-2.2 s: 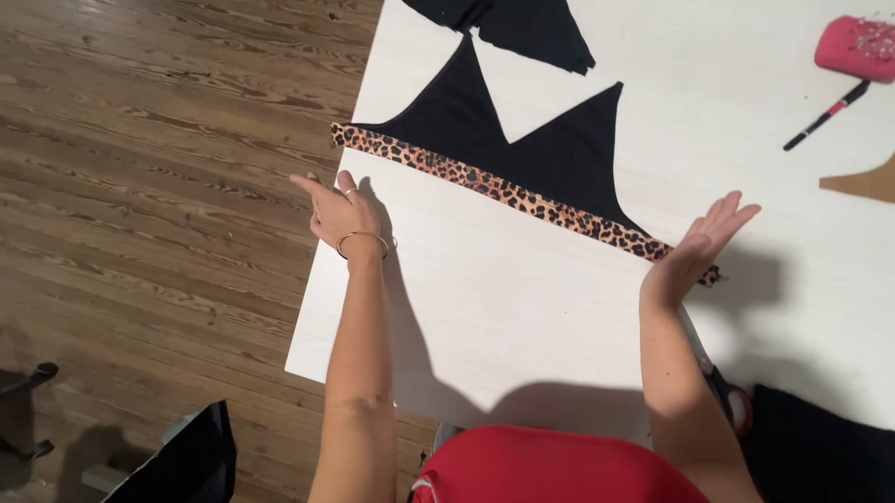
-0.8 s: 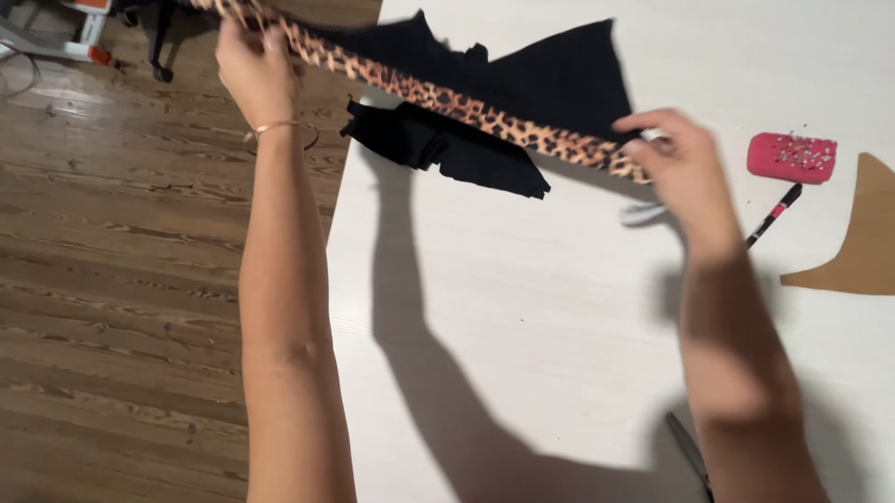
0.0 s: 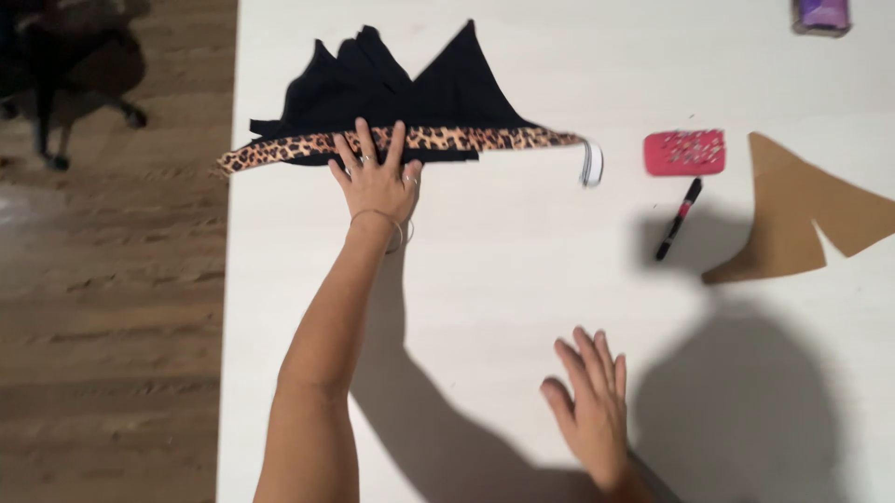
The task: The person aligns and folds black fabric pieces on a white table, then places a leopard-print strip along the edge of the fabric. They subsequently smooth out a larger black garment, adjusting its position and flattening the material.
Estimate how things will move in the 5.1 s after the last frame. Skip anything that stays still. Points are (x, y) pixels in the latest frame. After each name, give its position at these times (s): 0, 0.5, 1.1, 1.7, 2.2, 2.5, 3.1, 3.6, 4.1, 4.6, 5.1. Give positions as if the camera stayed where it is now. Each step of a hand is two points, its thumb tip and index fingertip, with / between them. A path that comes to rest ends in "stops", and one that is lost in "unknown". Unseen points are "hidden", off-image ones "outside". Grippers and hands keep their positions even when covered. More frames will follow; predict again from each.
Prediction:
black bikini top with leopard-print band: (410, 117) outside (613, 235) (613, 235) (613, 235) (613, 235) (613, 235) hidden hidden hidden hidden
small black cut fabric pieces: (369, 67) (501, 7) hidden hidden hidden hidden hidden hidden hidden hidden hidden
large black fabric piece: outside outside outside outside (801, 416) (791, 412) (803, 425) (841, 447) (838, 396) stops
scissors with red and black handles: (650, 480) (650, 480) (650, 480) (650, 480) (530, 365) (496, 341) (365, 358) stops
brown cardboard pattern piece: (797, 210) (797, 210) (797, 210) (797, 210) (797, 210) (797, 210) (797, 210) (797, 210) (753, 166) (743, 154) (826, 211)
pink pincushion: (684, 152) (684, 152) (684, 152) (684, 152) (684, 152) (684, 152) (684, 152) (684, 152) (684, 152) (634, 156) (691, 185)
left hand: (417, 164)/(399, 123) (488, 65)/(452, 26) (631, 383)/(626, 342) outside (717, 402)/(682, 361) (628, 382)/(601, 348) (745, 421)/(736, 373) (874, 427)/(851, 368) (727, 256)/(710, 241) (742, 245)/(728, 231) (807, 350)/(766, 316)
right hand: (547, 385)/(558, 345) (545, 369)/(564, 327) (721, 428)/(718, 402) outside outside outside outside outside outside outside outside

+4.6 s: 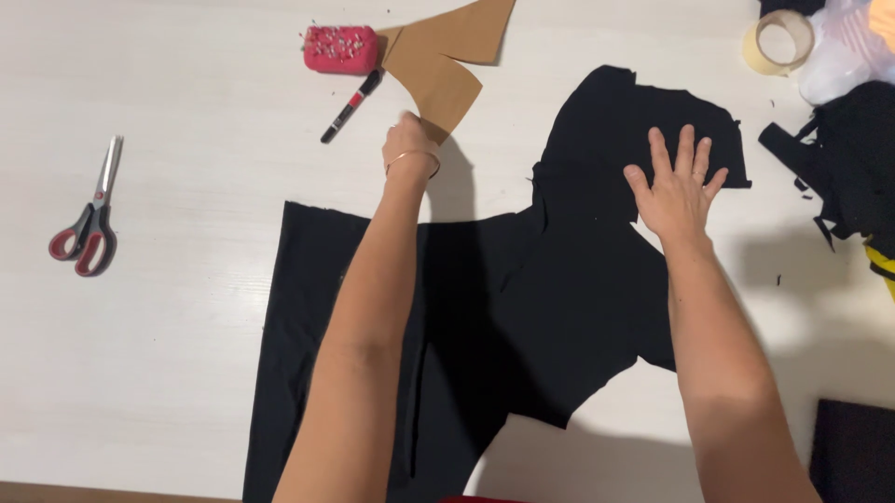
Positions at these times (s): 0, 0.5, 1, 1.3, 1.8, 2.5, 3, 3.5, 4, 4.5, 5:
large black fabric piece: (510, 307) (510, 307) (510, 307) (510, 307) (510, 307) (461, 323) (464, 311) (464, 311) (480, 301) (459, 291) (456, 294)
brown cardboard pattern piece: (436, 56) (353, 77) (93, 232) (113, 255) stops
pink pincushion: (341, 49) (299, 56) (334, 92) hidden hidden hidden hidden hidden hidden hidden hidden
left hand: (424, 146)/(416, 131) (255, 180)/(285, 165) (111, 322)/(118, 308) (308, 368)/(296, 332) (294, 382)/(295, 351) (317, 502)/(296, 453) outside outside (452, 469)/(443, 434) (439, 439)/(439, 435) (439, 458)/(435, 450)
right hand: (630, 164)/(654, 132) (610, 114)/(635, 76) (570, 365)/(595, 327) (437, 407)/(431, 394) (503, 436)/(503, 430) (419, 454)/(434, 469) outside outside (554, 224)/(548, 216) (533, 163)/(540, 156) (535, 160)/(524, 153)

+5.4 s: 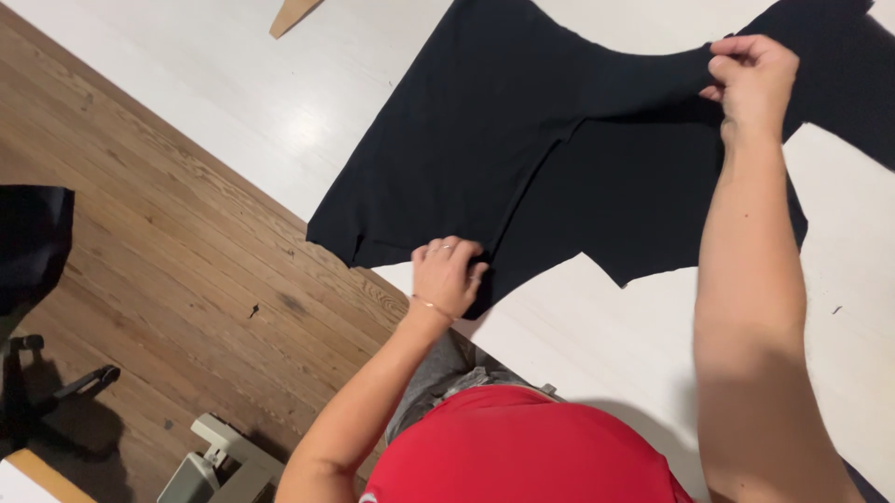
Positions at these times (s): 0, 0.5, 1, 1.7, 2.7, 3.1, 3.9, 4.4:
large black fabric piece: (566, 147) (568, 148) (584, 148) (585, 163) (609, 148) (612, 164) (589, 180) (610, 168)
left hand: (482, 267)/(476, 255) (467, 229)/(469, 222) (420, 207)/(451, 193) (498, 276)/(526, 264) (489, 158)/(485, 110) (446, 129)/(452, 92) (530, 164)/(550, 121) (591, 92)/(597, 46)
right hand: (713, 66)/(711, 49) (717, 76)/(703, 43) outside (746, 109)/(766, 52) (570, 175)/(591, 132) (564, 232)/(575, 238) (574, 218)/(577, 221) (717, 118)/(733, 122)

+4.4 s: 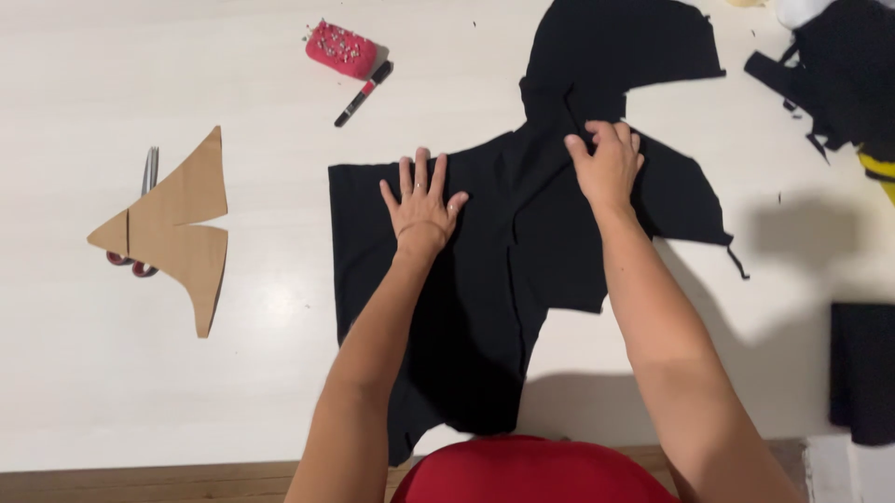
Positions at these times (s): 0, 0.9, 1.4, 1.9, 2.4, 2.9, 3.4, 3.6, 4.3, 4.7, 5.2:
large black fabric piece: (524, 224) (520, 231) (518, 226) (518, 233) (513, 241) (500, 251) (489, 272) (487, 277) (500, 269) (497, 279) (493, 282)
left hand: (464, 193)/(443, 157) (508, 190)/(519, 158) (532, 140)/(542, 127) (501, 132)/(507, 120) (378, 221)/(356, 187) (395, 302)/(363, 262) (416, 411)/(396, 364) (407, 443)/(382, 395) (352, 377)/(358, 378) (317, 396)/(322, 393) (365, 429)/(362, 423)
right hand: (570, 140)/(584, 133) (557, 147)/(588, 93) (556, 171)/(548, 138) (576, 166)/(596, 110) (520, 238)/(511, 239) (440, 306)/(452, 254) (459, 357)/(470, 313) (463, 372)/(479, 324) (517, 357)/(533, 335) (515, 361)/(516, 328) (489, 437)/(480, 389)

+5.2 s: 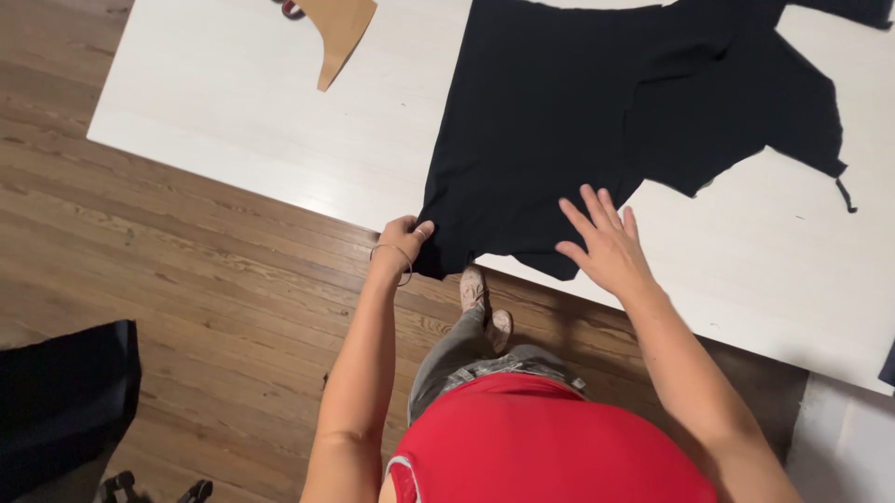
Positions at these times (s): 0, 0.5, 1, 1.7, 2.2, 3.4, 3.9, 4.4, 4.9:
large black fabric piece: (615, 105) (602, 113) (605, 118) (634, 91) (618, 75) (594, 72) (593, 77) (600, 68) (625, 25)
left hand: (431, 223)/(425, 225) (428, 239)/(428, 247) (416, 260)/(413, 263) (481, 129)/(469, 108) (515, 52)/(494, 15) (563, 206)/(558, 199) (569, 183)/(563, 187) (548, 168)/(547, 164) (550, 142)/(554, 142)
right hand: (558, 242)/(566, 195) (484, 191)/(467, 178) (427, 251)/(414, 208) (536, 174)/(567, 134) (575, 79)/(608, 49) outside outside outside outside

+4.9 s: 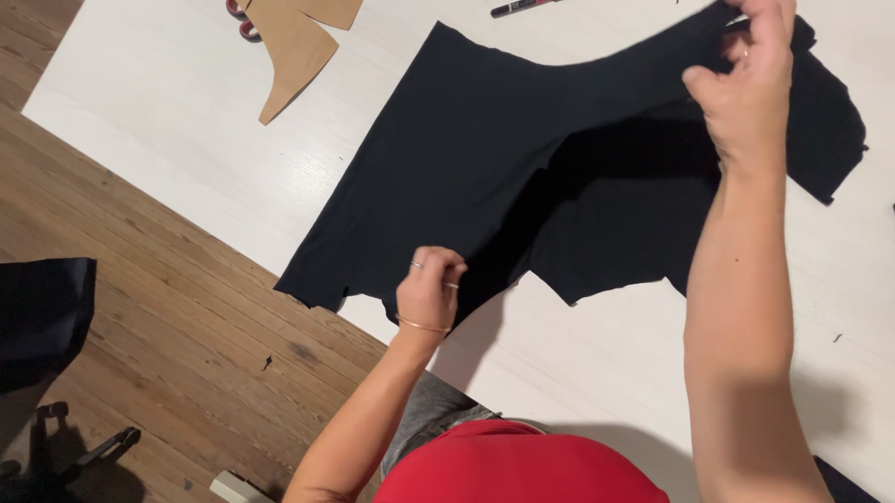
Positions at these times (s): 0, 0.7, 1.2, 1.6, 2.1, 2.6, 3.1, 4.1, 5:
large black fabric piece: (545, 175) (534, 179) (459, 189) (492, 206) (564, 180) (573, 178) (568, 187) (550, 209) (544, 205)
left hand: (454, 262)/(458, 264) (444, 270)/(436, 265) (178, 119)/(175, 112) (383, 235)/(390, 224) (494, 298)/(498, 285) (506, 302)/(521, 282) (509, 307)/(523, 283) (409, 205)/(409, 164) (451, 137)/(441, 91)
right hand: (701, 74)/(718, 3) (639, 52)/(645, 19) unknown

